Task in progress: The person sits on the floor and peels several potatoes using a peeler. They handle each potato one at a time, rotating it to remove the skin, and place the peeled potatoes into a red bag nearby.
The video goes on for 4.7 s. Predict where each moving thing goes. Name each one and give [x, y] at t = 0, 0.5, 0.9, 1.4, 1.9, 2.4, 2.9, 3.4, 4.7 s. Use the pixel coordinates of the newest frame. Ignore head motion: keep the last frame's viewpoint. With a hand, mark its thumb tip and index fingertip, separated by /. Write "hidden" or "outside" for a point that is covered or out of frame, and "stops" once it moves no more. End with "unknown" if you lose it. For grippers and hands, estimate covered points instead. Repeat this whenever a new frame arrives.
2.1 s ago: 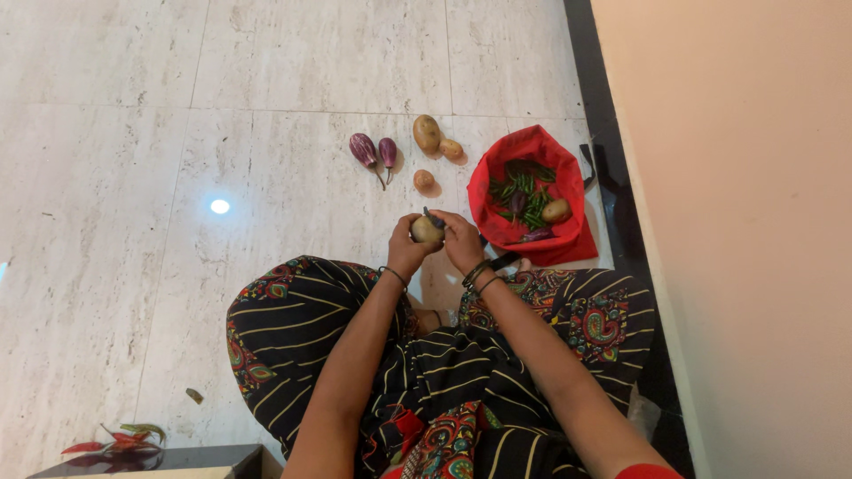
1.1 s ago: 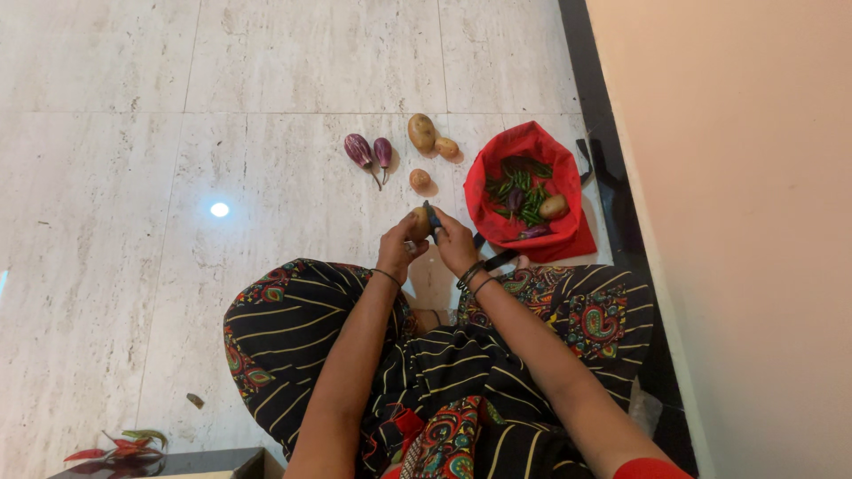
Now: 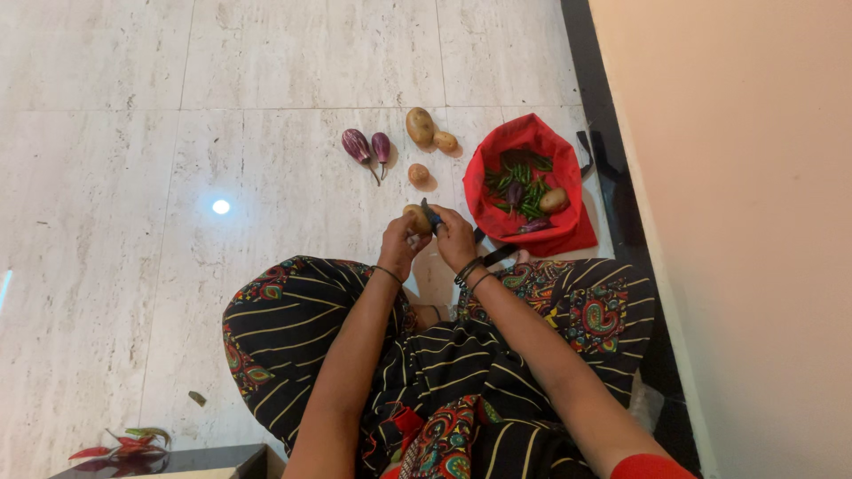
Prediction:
yellow-brown potato: [417, 220] [417, 217] [411, 218] [411, 221] [411, 223] [402, 222] [403, 220] [401, 222] [396, 217]
small blue peeler: [431, 214] [433, 213] [427, 217] [425, 218] [423, 218] [420, 221] [420, 221] [419, 222] [403, 223]
left hand: [407, 215]/[415, 215] [404, 213]/[416, 216] [395, 209]/[411, 217] [393, 207]/[416, 232] [391, 207]/[416, 236] [379, 208]/[411, 229] [381, 207]/[412, 226] [380, 208]/[411, 228] [377, 209]/[404, 215]
right hand: [442, 225]/[430, 203] [443, 222]/[432, 203] [440, 225]/[427, 207] [439, 227]/[425, 209] [440, 225]/[424, 210] [437, 227]/[419, 212] [436, 226]/[420, 211] [436, 229]/[419, 213] [418, 235]/[403, 223]

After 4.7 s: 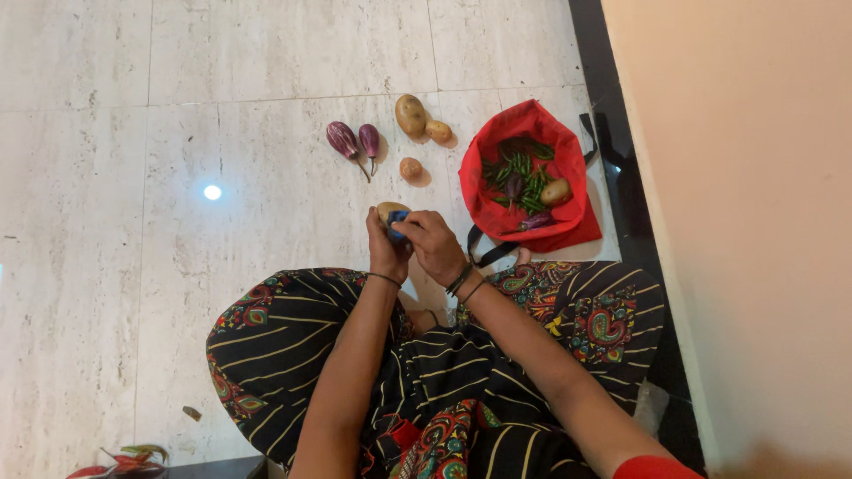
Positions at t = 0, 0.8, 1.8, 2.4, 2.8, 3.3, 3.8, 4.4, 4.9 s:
yellow-brown potato: [390, 216] [421, 222] [421, 231] [414, 229] [418, 227] [420, 228] [409, 232] [414, 243] [404, 239]
small blue peeler: [397, 224] [425, 205] [428, 210] [426, 216] [429, 214] [427, 212] [420, 222] [413, 225] [409, 222]
left hand: [371, 209]/[398, 214] [406, 216]/[420, 213] [410, 227]/[419, 223] [399, 229]/[410, 223] [409, 227]/[411, 222] [406, 222]/[417, 222] [392, 225]/[400, 221] [385, 218]/[416, 239] [370, 219]/[408, 235]
right hand: [412, 235]/[397, 223] [441, 210]/[425, 195] [442, 217]/[428, 199] [439, 227]/[427, 203] [440, 223]/[429, 202] [439, 220]/[427, 203] [429, 224]/[412, 206] [426, 223]/[406, 216] [422, 223]/[402, 214]

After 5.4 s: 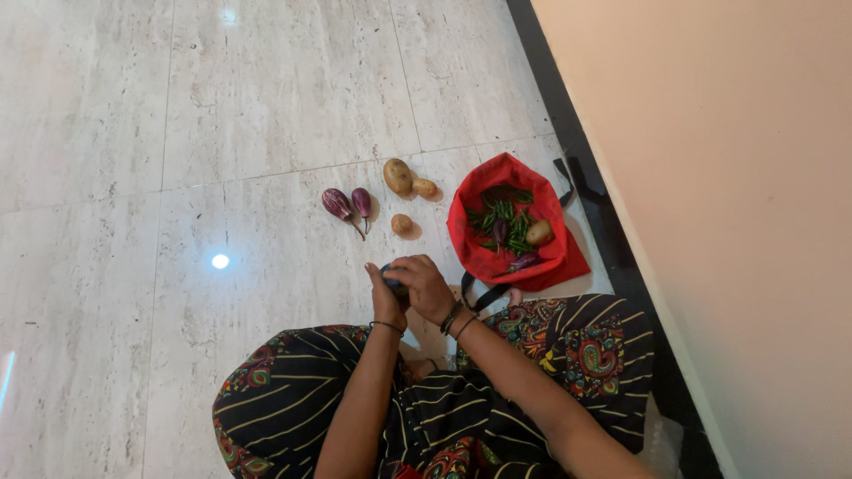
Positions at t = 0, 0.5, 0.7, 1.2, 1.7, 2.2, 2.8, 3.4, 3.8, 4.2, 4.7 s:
small blue peeler: [391, 277] [403, 279] [412, 276] [409, 277] [404, 271] [404, 272] [409, 277] [412, 276] [407, 277] [395, 285] [393, 285]
left hand: [365, 265]/[399, 264] [384, 267]/[396, 267] [388, 266]/[395, 266] [400, 268]/[404, 273] [378, 261]/[390, 262] [373, 267]/[405, 267] [372, 266]/[406, 279] [377, 266]/[411, 280] [372, 266]/[407, 277] [365, 271]/[401, 273] [366, 274]/[401, 272]
right hand: [412, 282]/[390, 273] [418, 277]/[401, 262] [421, 277]/[409, 262] [420, 281]/[403, 267] [421, 279]/[406, 261] [422, 276]/[403, 269] [422, 277]/[405, 269] [425, 278]/[407, 268] [423, 280]/[407, 272] [419, 292]/[396, 283] [416, 292]/[393, 281]

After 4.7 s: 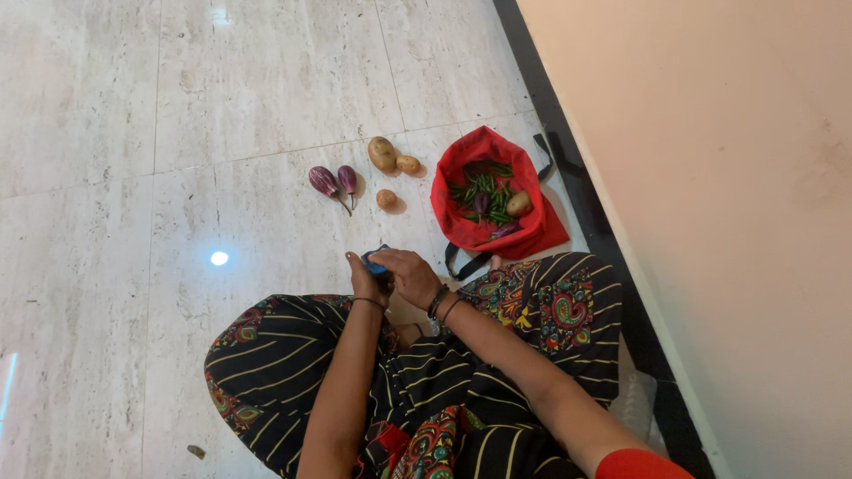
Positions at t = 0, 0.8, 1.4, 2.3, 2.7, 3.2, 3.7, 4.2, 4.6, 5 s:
yellow-brown potato: [379, 273] [389, 270] [384, 273] [391, 271] [390, 265] [393, 266] [394, 265] [390, 264] [401, 268] [402, 270]
small blue peeler: [374, 261] [389, 255] [377, 264] [383, 259] [392, 253] stops
left hand: [348, 253]/[383, 251] [363, 249]/[393, 266] [356, 250]/[387, 261] [364, 247]/[393, 258] [363, 246]/[394, 258] [366, 246]/[395, 261] [368, 247]/[396, 261] [361, 247]/[393, 258] [376, 246]/[402, 262] [376, 245]/[403, 260]
right hand: [397, 268]/[374, 257] [401, 254]/[386, 249] [397, 264]/[376, 262] [401, 258]/[383, 253] [406, 252]/[389, 244] stops

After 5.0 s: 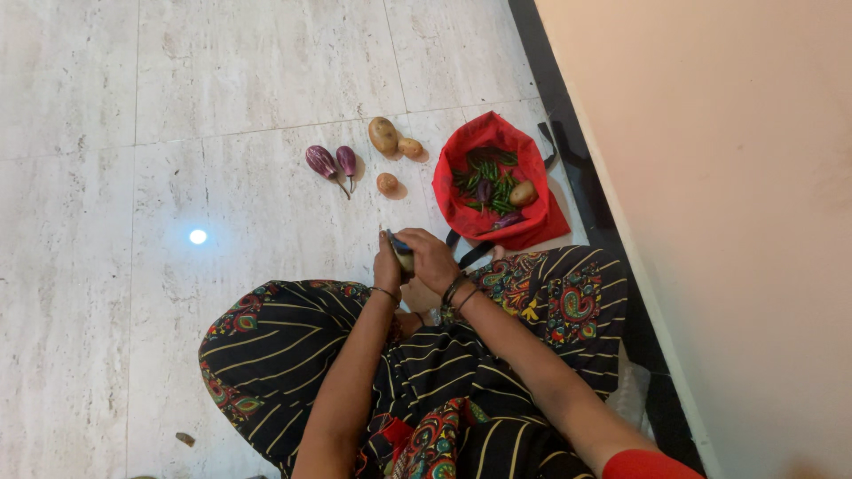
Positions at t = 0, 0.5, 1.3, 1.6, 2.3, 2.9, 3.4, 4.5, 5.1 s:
yellow-brown potato: [403, 258] [404, 260] [384, 226] [374, 233] [387, 234] [376, 224] [372, 219] [378, 222] [396, 226]
small blue peeler: [398, 243] [393, 242] [369, 203] [365, 218] [382, 211] [385, 214] [386, 212] [377, 212] [387, 204]
left hand: [378, 232]/[404, 249] [384, 234]/[407, 248] [354, 199]/[385, 215] [352, 209]/[378, 213] [361, 214]/[386, 222] [353, 214]/[375, 212] [351, 214]/[369, 209] [362, 213]/[374, 208] [379, 215]/[391, 211]
right hand: [413, 244]/[399, 233] [413, 246]/[392, 234] [388, 218]/[373, 199] [388, 244]/[368, 227] [399, 224]/[386, 205] [399, 226]/[388, 211] [399, 226]/[388, 209] [399, 233]/[382, 222] [405, 217]/[392, 205]

